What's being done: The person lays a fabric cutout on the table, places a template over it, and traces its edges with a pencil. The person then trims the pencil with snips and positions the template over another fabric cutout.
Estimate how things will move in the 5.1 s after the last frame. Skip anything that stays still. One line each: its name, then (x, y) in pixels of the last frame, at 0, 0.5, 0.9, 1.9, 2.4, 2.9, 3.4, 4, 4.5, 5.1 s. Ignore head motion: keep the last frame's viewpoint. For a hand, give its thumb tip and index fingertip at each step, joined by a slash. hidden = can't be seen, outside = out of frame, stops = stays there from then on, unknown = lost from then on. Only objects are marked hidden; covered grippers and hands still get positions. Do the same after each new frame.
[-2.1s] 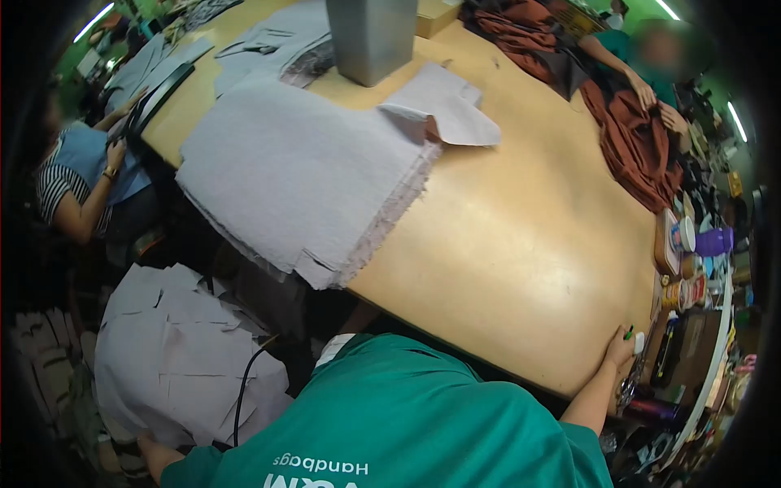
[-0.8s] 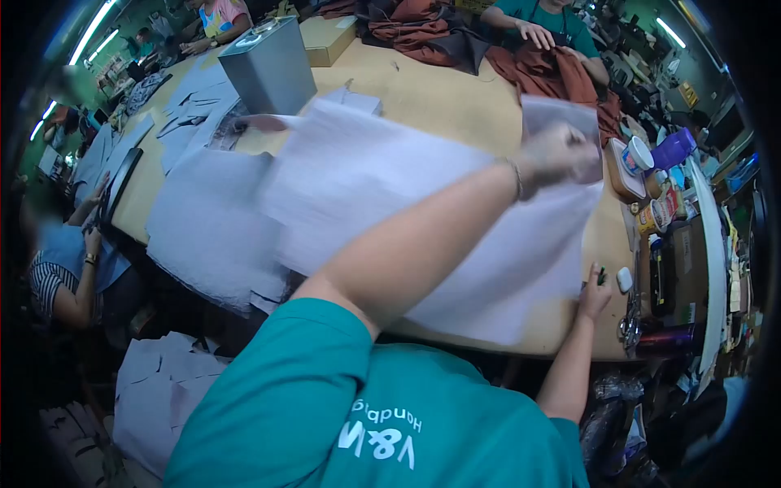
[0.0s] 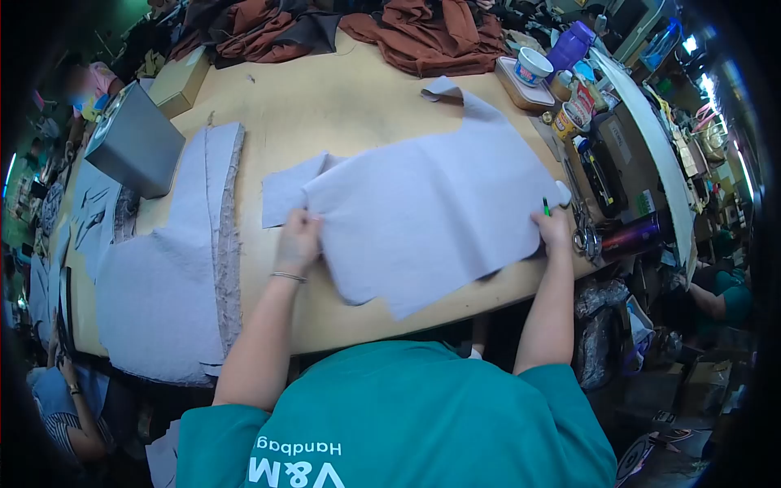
lavender fabric cutout: (427, 220) (387, 241) (379, 122) (388, 189) (405, 240) (416, 251) (408, 245) (418, 237) (397, 163) (397, 163)
green pencil: (547, 209) (507, 233) (574, 108) (529, 186) (543, 232) (550, 242) (545, 233) (549, 241) (544, 232) (672, 338)
left hand: (311, 218)/(304, 223) (285, 260)/(283, 246) (234, 83)/(251, 83) (286, 189)/(266, 160) (294, 257)/(288, 213) (312, 263)/(306, 229) (294, 174)/(284, 172) (317, 148)/(297, 135) unknown
right hand: (530, 214)/(536, 217) (497, 241)/(510, 236) (553, 102)/(558, 93) (510, 187)/(520, 183) (527, 236)/(535, 225) (538, 250)/(541, 242) (532, 240)/(537, 232) (532, 242)/(543, 234) (530, 236)/(543, 231) (695, 331)/(684, 320)

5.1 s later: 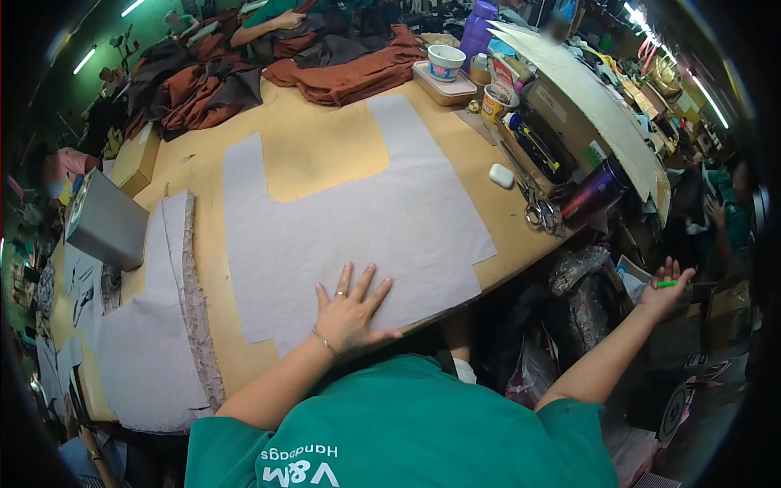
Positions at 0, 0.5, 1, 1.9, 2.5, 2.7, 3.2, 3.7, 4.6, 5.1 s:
bag-shaped cardboard template: (592, 98) (592, 100) (610, 87) (347, 268) (348, 260) (352, 259) (347, 261) (346, 262) (345, 245) (337, 247)
green pencil: (665, 284) (672, 221) (622, 220) (489, 224) (481, 206) (480, 205) (472, 206) (473, 207) (459, 188) (469, 198)
right hand: (689, 267)/(674, 260) (677, 204)/(664, 194) (685, 191)/(681, 181) (480, 228)/(481, 223) (465, 214)/(479, 212) (463, 213)/(477, 214) (455, 216)/(473, 210) (459, 214)/(473, 210) (444, 198)/(460, 187) (450, 211)/(468, 207)

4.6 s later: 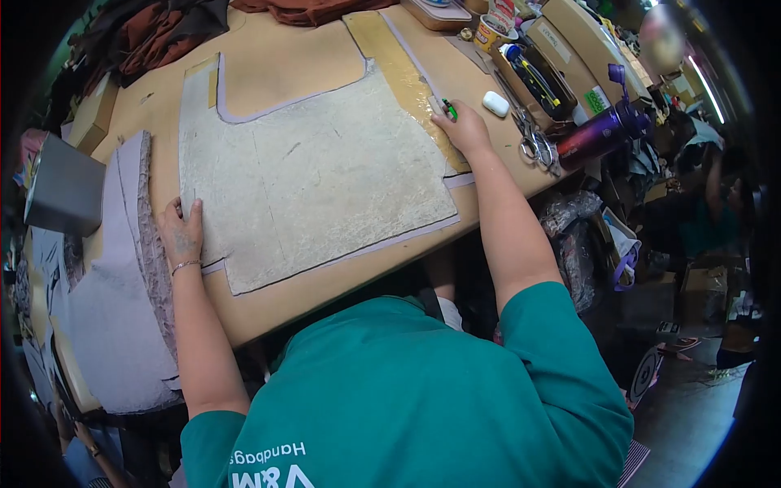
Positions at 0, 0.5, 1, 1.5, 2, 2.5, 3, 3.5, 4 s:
bag-shaped cardboard template: (317, 173) (299, 178) (306, 178) (312, 170) (311, 171) (314, 171) (315, 174) (303, 180) (310, 178)
green pencil: (450, 111) (461, 123) stops
left hand: (198, 203)/(177, 203) (197, 213)/(178, 212) (201, 218)/(179, 210) (200, 212)/(190, 210) (197, 208)/(183, 199) (201, 209)/(186, 197) (184, 227)/(177, 227) (198, 223)/(187, 228) (195, 233)/(182, 229)
right hand: (433, 121)/(451, 111) (439, 135)/(458, 132) stops

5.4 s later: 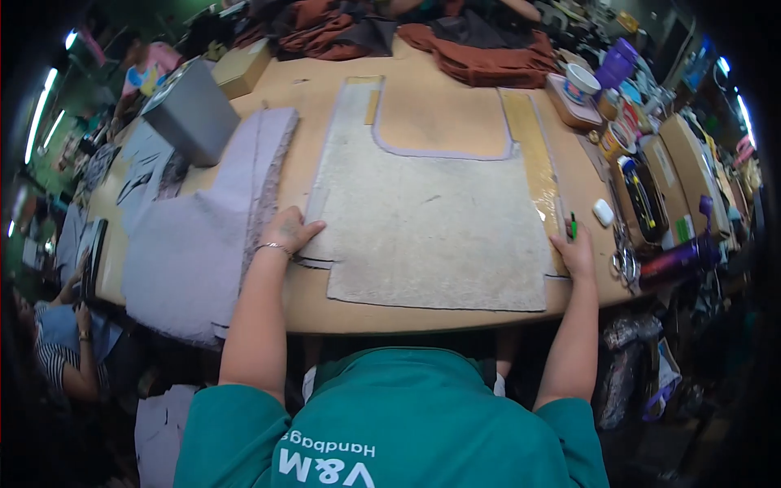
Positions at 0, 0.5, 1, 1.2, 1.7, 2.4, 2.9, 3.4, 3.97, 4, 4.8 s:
bag-shaped cardboard template: (433, 222) (437, 219) (439, 220) (442, 223) (440, 227) (439, 226) (436, 220) (437, 219) (453, 216) (454, 216) (434, 220)
green pencil: (574, 227) (576, 225) (575, 225) (575, 224) (573, 225) (570, 225) (571, 225) (574, 224) (576, 225) (577, 225) (588, 221)
left hand: (322, 225)/(297, 228) (319, 230)/(303, 217) (318, 230)/(304, 218) (320, 228)/(307, 216) (318, 226)/(306, 210) (320, 227)/(305, 211) (319, 229)/(305, 214) (319, 230)/(305, 215) (308, 245)/(315, 205) (307, 246)/(314, 206) (305, 245)/(309, 199)
right hand: (553, 238)/(567, 223) (554, 235)/(565, 221) (554, 234)/(567, 217) (553, 233)/(570, 218) (551, 235)/(567, 223) (552, 237)/(571, 219) (552, 236)/(570, 218) (554, 234)/(566, 217) (558, 233)/(567, 218) (558, 233)/(567, 219) (567, 221)/(574, 214)

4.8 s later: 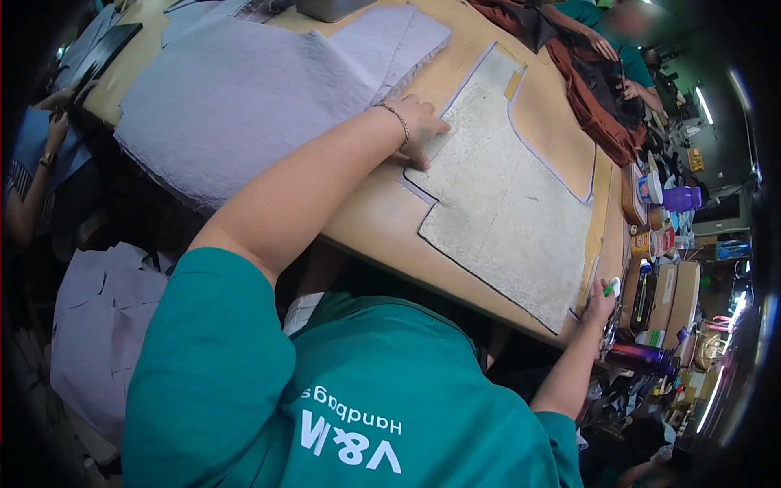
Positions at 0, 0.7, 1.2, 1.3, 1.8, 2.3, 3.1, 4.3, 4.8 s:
green pencil: (609, 289) (436, 172) (439, 176) (466, 193) (514, 220) (593, 320) (604, 331) (416, 133) (452, 99)
left hand: (420, 166)/(446, 126) (413, 168)/(440, 128) (414, 165)/(443, 127) (414, 164)/(442, 127) (416, 167)/(452, 127) (552, 310)/(566, 296) (555, 323)/(567, 307) (511, 183)/(510, 149) (510, 184)/(507, 155)
right hand: (596, 279)/(601, 276) (422, 172)/(427, 172) (431, 176)/(436, 178) (449, 188)/(452, 189) (510, 217)/(509, 218) (593, 313)/(589, 315) (601, 324)/(597, 327) (407, 148)/(413, 142) (442, 109)/(448, 104)

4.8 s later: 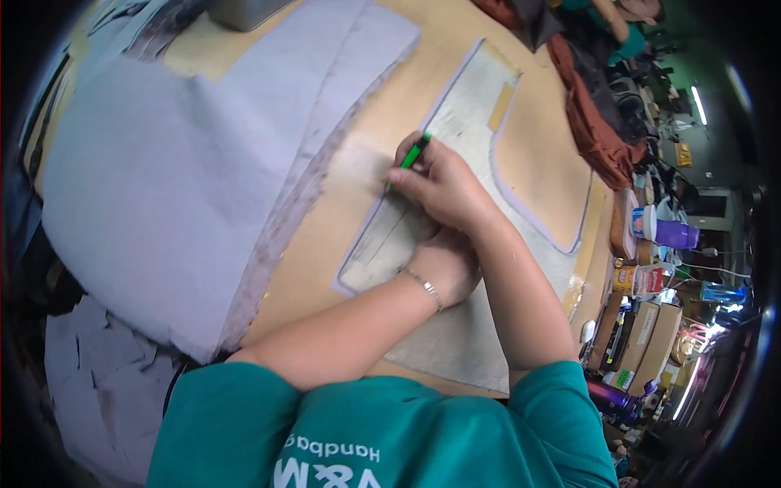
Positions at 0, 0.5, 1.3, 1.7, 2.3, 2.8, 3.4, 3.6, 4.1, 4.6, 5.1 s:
green pencil: (410, 157) (502, 33) (356, 230) (380, 201) (543, 54) (545, 84) (509, 156) (554, 227) (604, 192) (553, 103) (525, 127)
left hand: (482, 265)/(482, 221) (483, 262)/(489, 219) (481, 266)/(485, 215) (491, 258)/(488, 214) (491, 271)/(493, 221) (526, 118)/(524, 100) (502, 96)/(506, 83) (506, 98)/(508, 86) (511, 105)/(511, 87) (508, 103)/(509, 86) (506, 98)/(508, 84)
right hand: (393, 176)/(403, 166) (486, 33)/(494, 32) (339, 254)/(352, 240) (368, 219)/(377, 205) (527, 47)/(529, 52) (537, 76)/(540, 80) (510, 158)/(517, 156) (546, 224)/(552, 222) (597, 191)/(598, 192) (549, 99)/(549, 102) (514, 126)/(519, 125)

